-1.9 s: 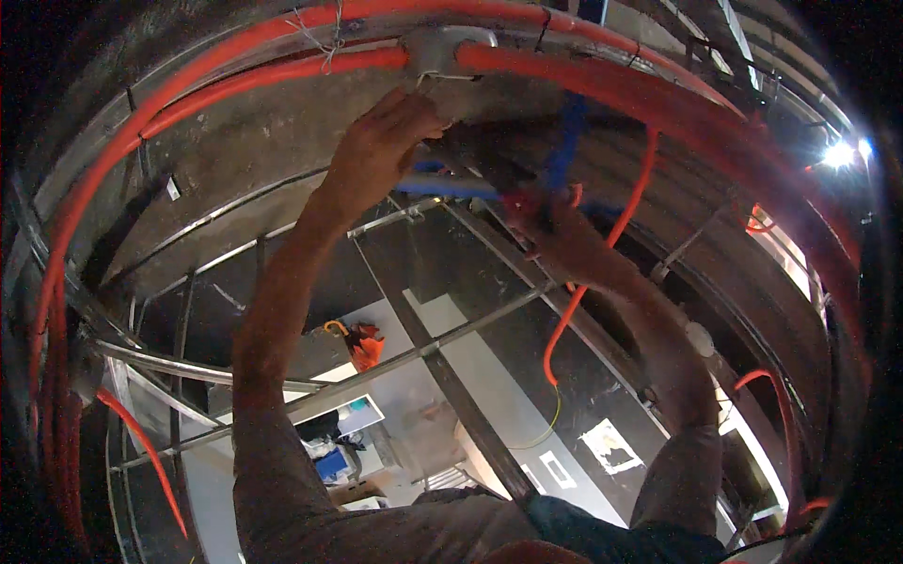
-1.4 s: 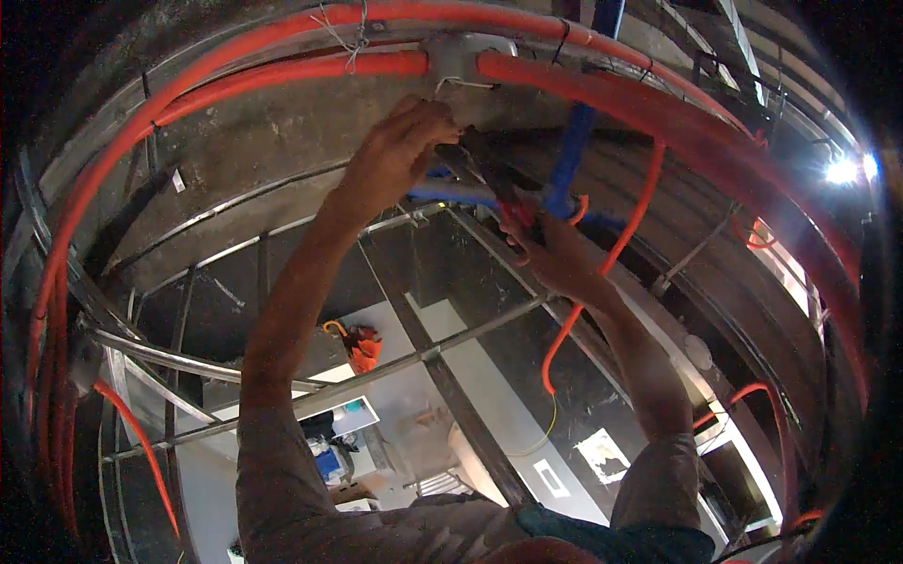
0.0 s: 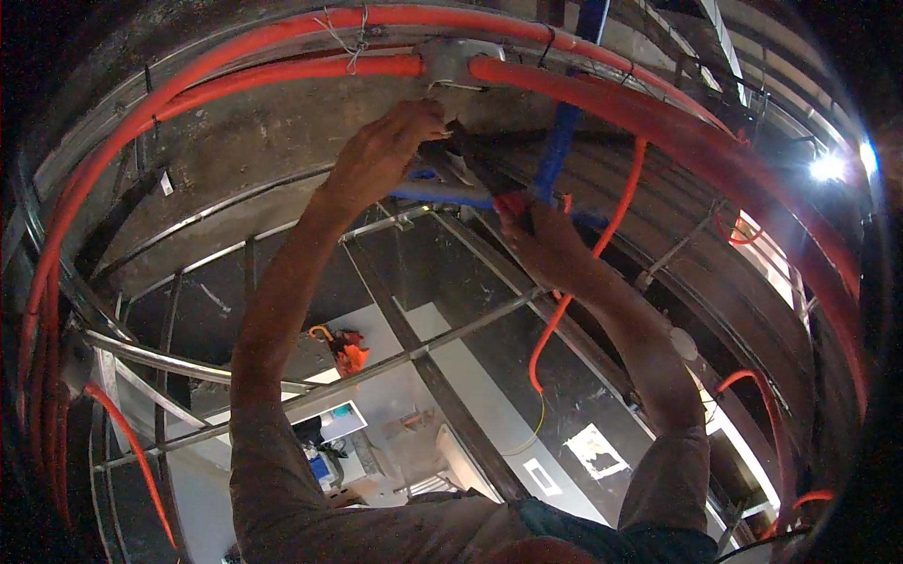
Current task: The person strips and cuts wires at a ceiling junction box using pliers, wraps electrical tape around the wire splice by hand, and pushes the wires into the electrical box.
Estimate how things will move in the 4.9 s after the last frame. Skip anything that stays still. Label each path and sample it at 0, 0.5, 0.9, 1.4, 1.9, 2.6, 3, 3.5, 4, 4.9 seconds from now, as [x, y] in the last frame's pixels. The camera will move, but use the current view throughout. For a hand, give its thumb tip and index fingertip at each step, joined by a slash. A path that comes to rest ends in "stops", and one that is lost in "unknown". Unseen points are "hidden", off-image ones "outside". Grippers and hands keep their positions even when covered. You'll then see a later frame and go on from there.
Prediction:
red-handled pliers: [494, 180] [497, 180] [505, 178] [518, 181] [471, 174] [461, 154] [463, 155] [481, 174] [496, 173] [492, 178]
white electrical wires: [436, 93] [439, 93] [435, 97] [442, 98] [451, 108] [449, 100] stops
left hand: [411, 144]/[438, 127] [419, 146]/[440, 128] [424, 151]/[434, 134] [432, 144]/[440, 132] [435, 126]/[443, 120] [430, 125]/[436, 120] [431, 126]/[437, 123] [416, 130]/[435, 124] [439, 131]/[433, 114] [436, 126]/[434, 125]
right hand: [503, 216]/[502, 209] [506, 219]/[508, 210] [522, 203]/[520, 187] [532, 224]/[540, 216] [467, 196]/[469, 174] [436, 164]/[442, 140] [448, 166]/[449, 150] [484, 196]/[487, 185] [503, 207]/[499, 200] [511, 212]/[502, 198]

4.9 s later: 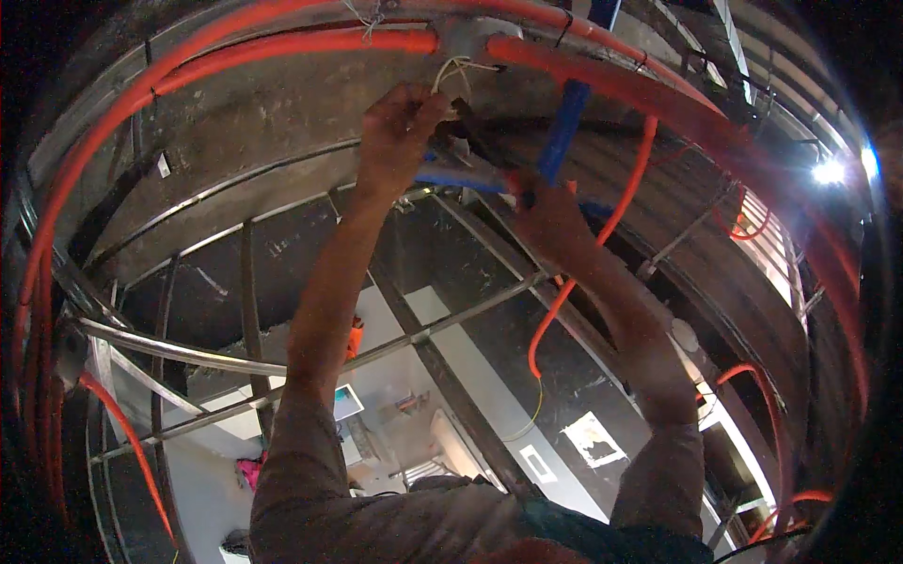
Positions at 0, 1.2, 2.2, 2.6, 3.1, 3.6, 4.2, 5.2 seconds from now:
red-handled pliers: [497, 158] [502, 197] [488, 163] [485, 165] [494, 144] [514, 206] [452, 156] [451, 147]
right hand: [516, 192]/[506, 178] [504, 228]/[499, 215] [492, 189]/[496, 174] [486, 196]/[491, 186] [505, 157]/[527, 159] [528, 228]/[531, 230] [443, 180]/[440, 156] [441, 167]/[444, 145]

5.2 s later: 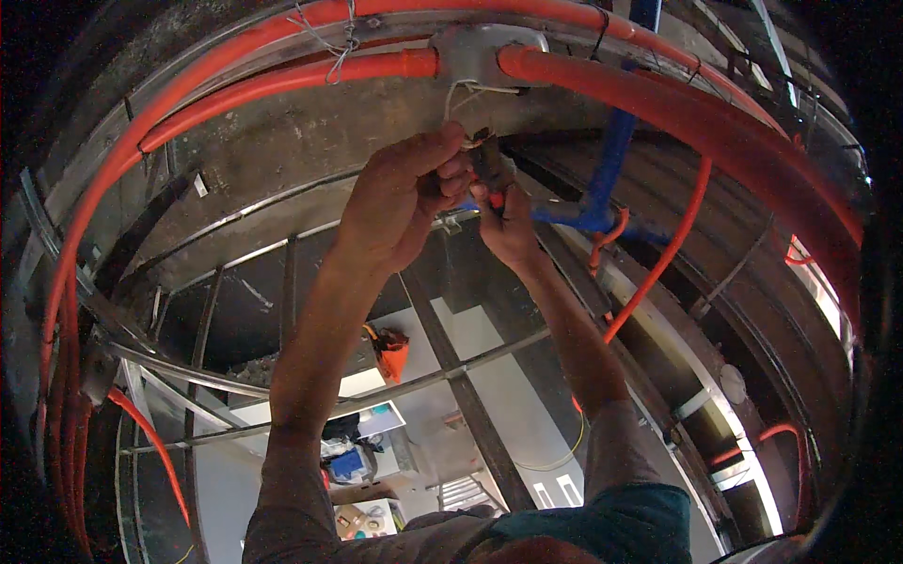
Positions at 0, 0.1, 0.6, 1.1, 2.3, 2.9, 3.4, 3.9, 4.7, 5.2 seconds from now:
red-handled pliers: [492, 176] [495, 177] [495, 179] [498, 194] [590, 236] [561, 217] [528, 201] [559, 205] [521, 204] [493, 186]
white electrical wires: [457, 102] [459, 101] [457, 101] [452, 101] [472, 106] [476, 103] [459, 108] [464, 106] [465, 104] [469, 110]
left hand: [449, 130]/[461, 148] [448, 131]/[460, 148] [447, 130]/[460, 149] [457, 138]/[455, 148] [471, 144]/[487, 141] [472, 142]/[466, 134] [459, 144]/[450, 135] [474, 146]/[467, 134] [449, 127]/[467, 138] [437, 114]/[466, 120]
right hand: [482, 199]/[484, 174] [482, 196]/[484, 177] [482, 195]/[486, 173] [497, 222]/[500, 209] [591, 273]/[592, 263] [560, 256]/[563, 248] [538, 230]/[556, 234] [578, 246]/[603, 262] [510, 233]/[502, 217] [476, 212]/[469, 197]

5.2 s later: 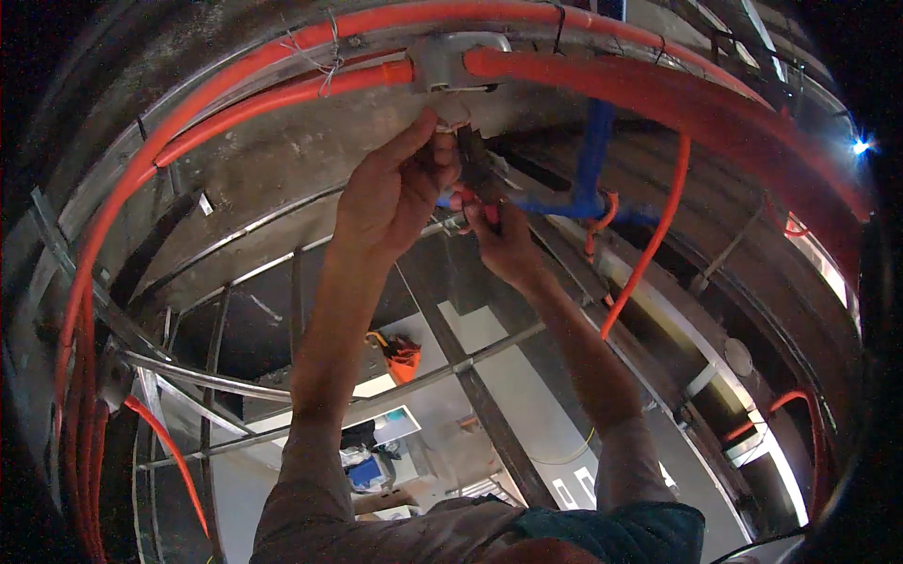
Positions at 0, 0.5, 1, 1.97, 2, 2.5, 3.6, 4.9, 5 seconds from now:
red-handled pliers: [481, 179] [477, 174] [487, 180] [520, 182] [523, 185] [603, 346] outside outside [525, 563]
white electrical wires: [447, 110] [443, 110] [443, 103] [460, 104] [462, 105] [454, 93] hidden hidden hidden
left hand: [420, 116]/[445, 119] [418, 118]/[439, 120] [429, 132]/[441, 139] [449, 139]/[448, 139] [449, 138]/[448, 138] [465, 152]/[461, 133] [629, 315]/[622, 317] [561, 509]/[558, 505] [559, 508]/[558, 504]
right hand: [468, 204]/[460, 192] [463, 195]/[460, 188] [477, 208]/[473, 196] [530, 212]/[540, 209] [533, 217]/[541, 213] [595, 369]/[591, 373] outside [534, 551]/[531, 561] [533, 547]/[531, 557]

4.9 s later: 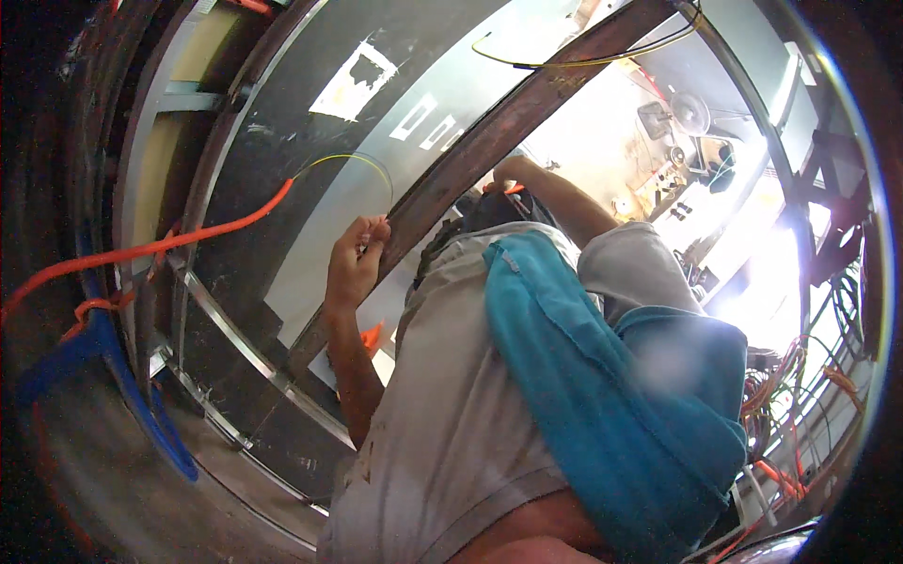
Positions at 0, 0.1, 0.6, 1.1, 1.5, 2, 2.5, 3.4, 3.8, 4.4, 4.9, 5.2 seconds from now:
black electrical tape roll: hidden hidden hidden hidden hidden hidden hidden [541, 180] [264, 98] [256, 93] [228, 124] [220, 186]
left hand: [386, 225]/[386, 224] [387, 226]/[386, 224] [392, 237]/[394, 221] [390, 237]/[395, 219] [390, 225]/[392, 223] [388, 230]/[392, 225] [401, 227]/[397, 224] [383, 217]/[382, 209] [340, 192]/[334, 191] [293, 260]/[295, 255] [263, 208]/[259, 207] [242, 193]/[223, 190]
right hand: [486, 188]/[503, 183] [482, 189]/[498, 183] [477, 197]/[489, 189] [477, 196]/[486, 190] [477, 196]/[485, 192] [472, 200]/[478, 197] [474, 194]/[478, 192] [535, 185]/[528, 186] [273, 111]/[248, 106] [268, 93]/[236, 102] [236, 134]/[217, 134] [226, 192]/[206, 187]

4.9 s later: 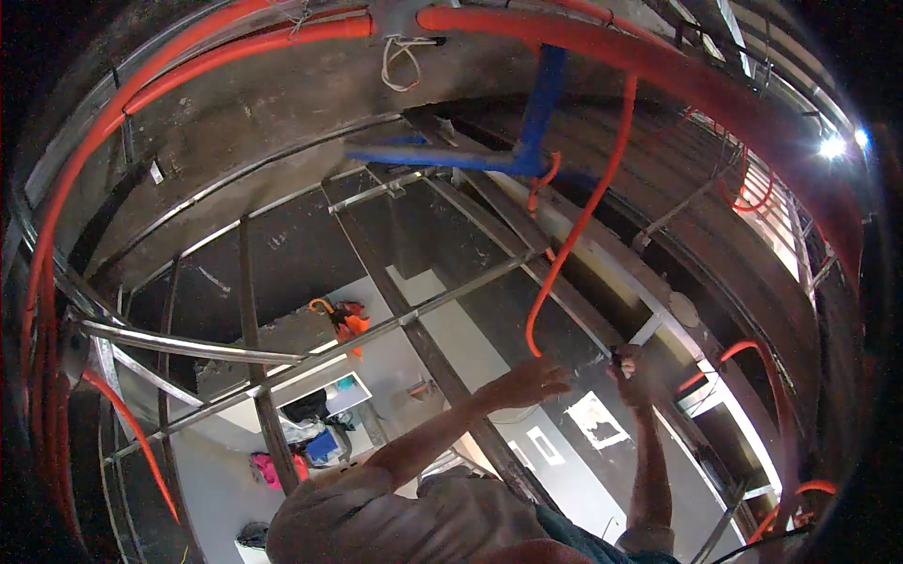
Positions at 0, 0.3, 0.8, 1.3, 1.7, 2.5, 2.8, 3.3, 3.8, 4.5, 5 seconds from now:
black electrical tape roll: [619, 362] [596, 373] [597, 404] [612, 408] [612, 414] [601, 402] [607, 408] [619, 423] [624, 435] [662, 436] [649, 421]
left hand: [565, 388]/[563, 379] [583, 383]/[588, 364] [590, 395]/[588, 390] [604, 397]/[612, 387] [602, 410]/[613, 400] [597, 381]/[597, 381] [594, 374]/[593, 374] [580, 336]/[578, 339] [562, 308]/[561, 309] [561, 359]/[565, 366] [560, 312]/[557, 313]
right hand: [611, 366]/[617, 351] [591, 376]/[600, 362] [584, 413]/[610, 389] [599, 422]/[631, 396] [598, 421]/[623, 398] [592, 414]/[614, 390] [597, 413]/[616, 394] [603, 422]/[618, 407] [613, 433]/[619, 423] [654, 436]/[656, 437] [641, 420]/[643, 406]

